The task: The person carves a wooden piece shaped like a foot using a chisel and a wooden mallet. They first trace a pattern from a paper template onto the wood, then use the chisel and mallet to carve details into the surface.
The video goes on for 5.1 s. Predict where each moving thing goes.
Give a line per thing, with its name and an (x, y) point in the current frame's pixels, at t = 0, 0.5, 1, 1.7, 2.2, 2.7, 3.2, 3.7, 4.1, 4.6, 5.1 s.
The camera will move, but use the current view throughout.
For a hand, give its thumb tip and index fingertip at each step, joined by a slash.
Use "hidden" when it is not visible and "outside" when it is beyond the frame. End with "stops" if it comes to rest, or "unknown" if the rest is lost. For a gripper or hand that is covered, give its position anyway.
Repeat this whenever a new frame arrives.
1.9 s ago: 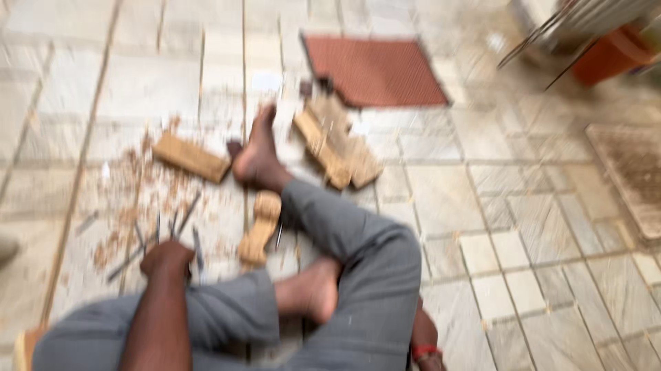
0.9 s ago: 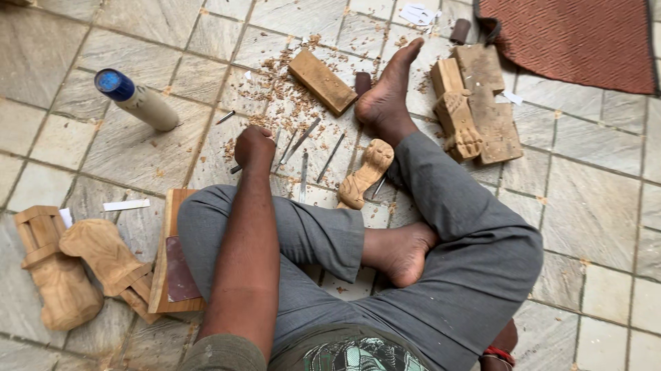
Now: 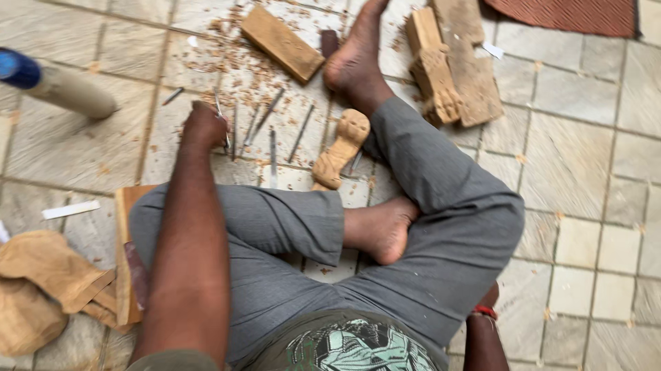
dark wooden mallet stick: hidden hidden hidden hidden (518, 222) (563, 197) (401, 179) (336, 179) (369, 170) (343, 183) (399, 174)
thin dark metal chisel: (221, 122) (324, 167) (324, 173) (329, 173) (328, 169) (329, 171) (331, 174) (331, 175) (331, 175) (321, 169) (312, 163)
left hand: (228, 117)/(207, 106) (312, 168)/(321, 165) (304, 163)/(306, 156) (313, 164)/(312, 159) (323, 167)/(322, 164) (324, 172)/(324, 165) (322, 174)/(325, 169) (317, 181)/(321, 179) (323, 176)/(323, 170) (324, 185)/(325, 174) (320, 169)/(319, 163)
right hand: (333, 53)/outside (478, 247)/(474, 239) (479, 253)/(470, 247) (458, 232)/(452, 228) (488, 255)/(486, 253) (506, 238)/(524, 227) (392, 236)/(427, 203) (356, 227)/(377, 183) (369, 229)/(405, 185) (360, 230)/(386, 188) (392, 221)/(418, 185)

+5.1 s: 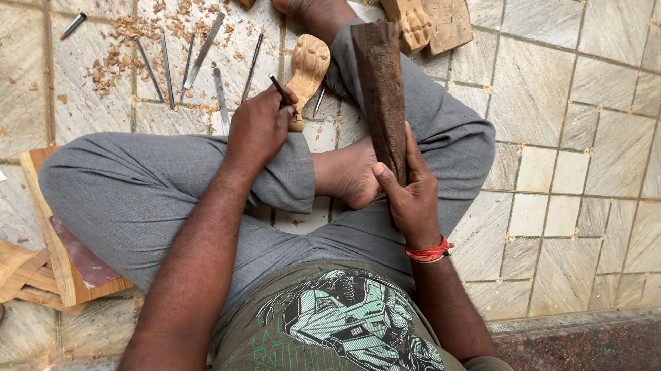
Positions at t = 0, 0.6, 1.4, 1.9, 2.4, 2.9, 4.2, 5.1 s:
dark wooden mallet stick: (384, 111) (385, 119) (300, 132) (395, 120) (397, 115) (364, 55) (348, 46) (434, 62)
thin dark metal chisel: (284, 95) (279, 95) (271, 82) (266, 73) (273, 57) (272, 44) (288, 48) (159, 46)
left hand: (292, 110)/(291, 103) (290, 97)/(289, 98) (289, 136)/(295, 131) (277, 78)/(274, 76) (281, 75)/(271, 68) (280, 70)/(272, 61) (292, 80)/(282, 69) (164, 68)/(156, 62)
right hand: (377, 165)/(404, 124) (377, 168)/(402, 126) (334, 186)/(353, 139) (390, 153)/(405, 118) (391, 143)/(401, 113) (361, 127)/(398, 55) (356, 108)/(385, 39) (424, 91)/(429, 66)

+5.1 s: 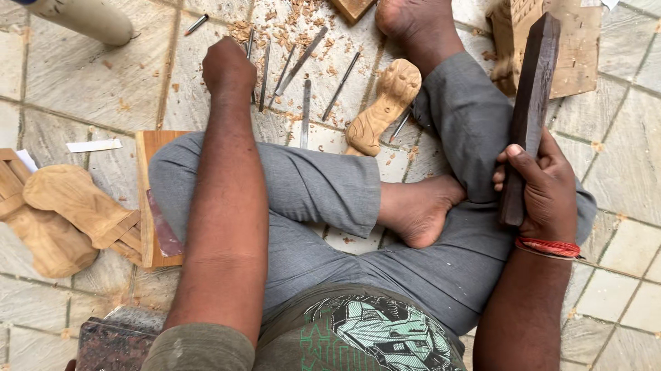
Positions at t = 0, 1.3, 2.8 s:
dark wooden mallet stick: (529, 118) (527, 120) (436, 98)
thin dark metal chisel: (248, 54) (255, 69) (255, 69)
flat steel chisel: (306, 112) (310, 107) (397, 104)
left hand: (246, 66)/(239, 59) (311, 127)/(282, 110) (393, 127)/(387, 117)
right hand: (510, 149)/(521, 120) (505, 147)/(525, 114) (453, 158)/(488, 97)

